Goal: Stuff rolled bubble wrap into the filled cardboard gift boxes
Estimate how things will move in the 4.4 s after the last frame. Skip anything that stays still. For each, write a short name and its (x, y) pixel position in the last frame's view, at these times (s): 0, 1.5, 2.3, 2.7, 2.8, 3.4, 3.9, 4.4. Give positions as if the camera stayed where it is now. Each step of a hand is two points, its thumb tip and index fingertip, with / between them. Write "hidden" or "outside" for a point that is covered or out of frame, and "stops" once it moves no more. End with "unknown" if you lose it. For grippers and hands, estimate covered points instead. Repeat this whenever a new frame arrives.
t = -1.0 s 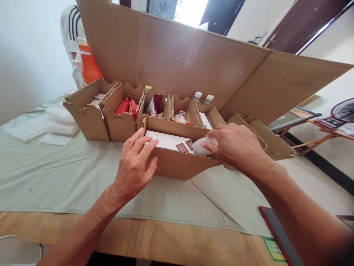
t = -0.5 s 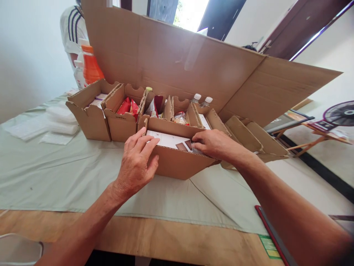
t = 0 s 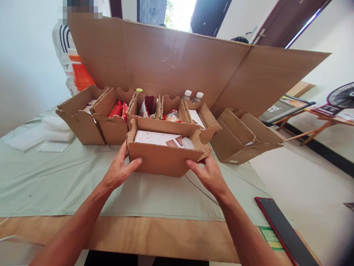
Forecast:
rolled bubble wrap: (188, 143) (246, 196) (285, 216) (275, 204) (272, 200) hidden hidden hidden
cardboard box with white carton: (165, 150) (216, 192) (262, 194) (256, 180) (255, 178) (239, 151) (226, 137) (222, 134)
left hand: (141, 156)/(132, 136) (178, 188)/(175, 164) (220, 184)/(211, 164) (221, 187)/(213, 168) (219, 187)/(212, 169) (217, 188)/(212, 172) (218, 189)/(214, 172) (218, 189)/(215, 172)
right hand: (188, 159)/(190, 150) (243, 218)/(242, 210) (242, 234)/(262, 228) (231, 221)/(260, 216) (229, 219)/(257, 214) (220, 189)/(231, 173) (212, 168)/(218, 152) (211, 167)/(215, 153)

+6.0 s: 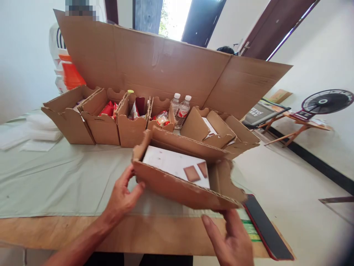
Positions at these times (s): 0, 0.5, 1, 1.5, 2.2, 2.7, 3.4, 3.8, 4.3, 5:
cardboard box with white carton: (185, 174) (146, 146) (150, 146) (145, 144) stops
bubble wrap strip: (38, 146) (38, 146) (38, 146) (38, 146) (38, 146) (40, 139) (87, 169) (112, 196) (107, 202) (134, 192)
left hand: (143, 180)/(141, 163) (119, 161)/(117, 153) (118, 162)/(116, 150) (83, 165)/(87, 154) (60, 174)/(65, 164) (56, 172)/(60, 164) (63, 180)/(78, 171) (94, 205)/(106, 190) (85, 211)/(103, 192) (85, 193)/(84, 181)
right hand: (208, 212)/(210, 203) (160, 178)/(165, 166) (165, 175)/(166, 174) (129, 190)/(127, 190) (50, 140)/(46, 140) (45, 140)/(43, 139) (114, 190)/(109, 181) (162, 210)/(158, 201) (136, 195)/(133, 198) (178, 193)/(179, 196)

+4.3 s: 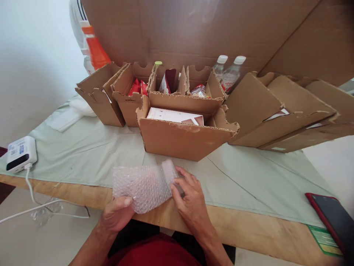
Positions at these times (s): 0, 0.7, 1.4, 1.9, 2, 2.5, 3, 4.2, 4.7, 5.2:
bubble wrap strip: (147, 186) (171, 179) (174, 179) (174, 179) (174, 179) (174, 179) (174, 179) (173, 178) (134, 188) (126, 187)
left hand: (131, 195)/(142, 177) (126, 175)/(123, 164) (154, 145)/(149, 128) (154, 147)/(150, 140) (154, 147)/(150, 140) (150, 162)/(146, 146) (150, 162)/(148, 160) (118, 179)/(117, 177) (110, 136)/(111, 129) (96, 204)/(115, 183)
right hand: (174, 183)/(170, 185) (224, 187)/(224, 190) (203, 151)/(205, 146) (199, 150)/(199, 149) (198, 151)/(198, 150) (212, 164)/(205, 157) (223, 193)/(218, 180) (206, 174)/(209, 176) (145, 231)/(144, 205) (138, 225)/(133, 211)

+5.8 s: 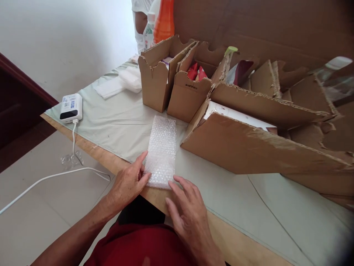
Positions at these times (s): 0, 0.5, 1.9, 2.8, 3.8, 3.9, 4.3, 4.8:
bubble wrap strip: (161, 154) (158, 157) (156, 166) (162, 175) outside outside outside (295, 138)
left hand: (147, 172)/(148, 153) (142, 186)/(154, 176) (145, 174)/(151, 161) (162, 178)/(163, 164) (200, 155)/(197, 155) (199, 157)/(197, 157) (199, 159)/(198, 159) (199, 160)/(198, 159)
right hand: (174, 197)/(168, 183) (171, 184)/(162, 182) (168, 178)/(163, 168) (170, 179)/(170, 164) outside outside outside (314, 135)/(308, 140)

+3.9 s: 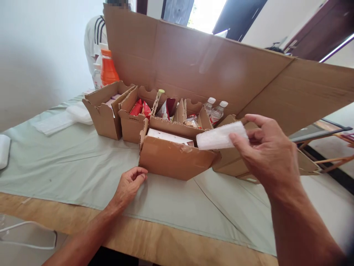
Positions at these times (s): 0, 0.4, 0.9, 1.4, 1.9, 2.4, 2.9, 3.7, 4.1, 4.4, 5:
cardboard box with white carton: (175, 151) (175, 151) (175, 151) (175, 151) (175, 156) (185, 128) (192, 137) (263, 217) (250, 210) (252, 209) (244, 188)
bubble wrap strip: (221, 137) (216, 139) (197, 145) (200, 148) (200, 148) (221, 120) (234, 121) (284, 240) (267, 234) (266, 234) (247, 207)
cardboard box with snack bag: (195, 117) (195, 117) (195, 117) (195, 117) (195, 117) (195, 117) (195, 117) (195, 117) (203, 128) (192, 133) (191, 132)
left hand: (147, 174)/(147, 174) (147, 176)/(148, 176) (147, 176)/(149, 176) (143, 172)/(143, 171) (153, 165)/(147, 148) (146, 156)/(135, 129) (139, 179)/(125, 142) (204, 197)/(202, 174) (200, 143)/(212, 130) (186, 137)/(196, 129) (210, 221)/(210, 186)
right hand: (230, 134)/(240, 116) (224, 136)/(226, 129) (202, 142)/(203, 145) (228, 147)/(225, 151) (196, 171)/(197, 165) (208, 161)/(213, 152) (218, 170)/(226, 168) (260, 260)/(286, 253) (244, 247)/(243, 241) (245, 248)/(246, 238) (237, 223)/(236, 218)

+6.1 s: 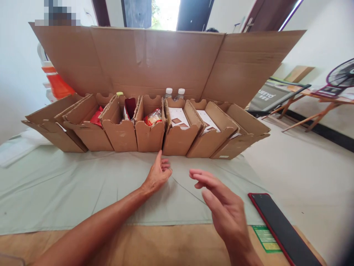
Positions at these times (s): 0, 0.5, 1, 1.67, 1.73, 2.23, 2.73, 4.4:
cardboard box with snack bag: (150, 125) (150, 125) (150, 125) (150, 157) (161, 176) (177, 184) (154, 149) (114, 144)
left hand: (171, 170)/(162, 152) (155, 195)/(161, 185) (150, 184)/(153, 179) (123, 162)/(122, 155) (122, 161)/(121, 154) (128, 181)/(132, 167) (123, 169)/(123, 162) (58, 188)/(67, 178)

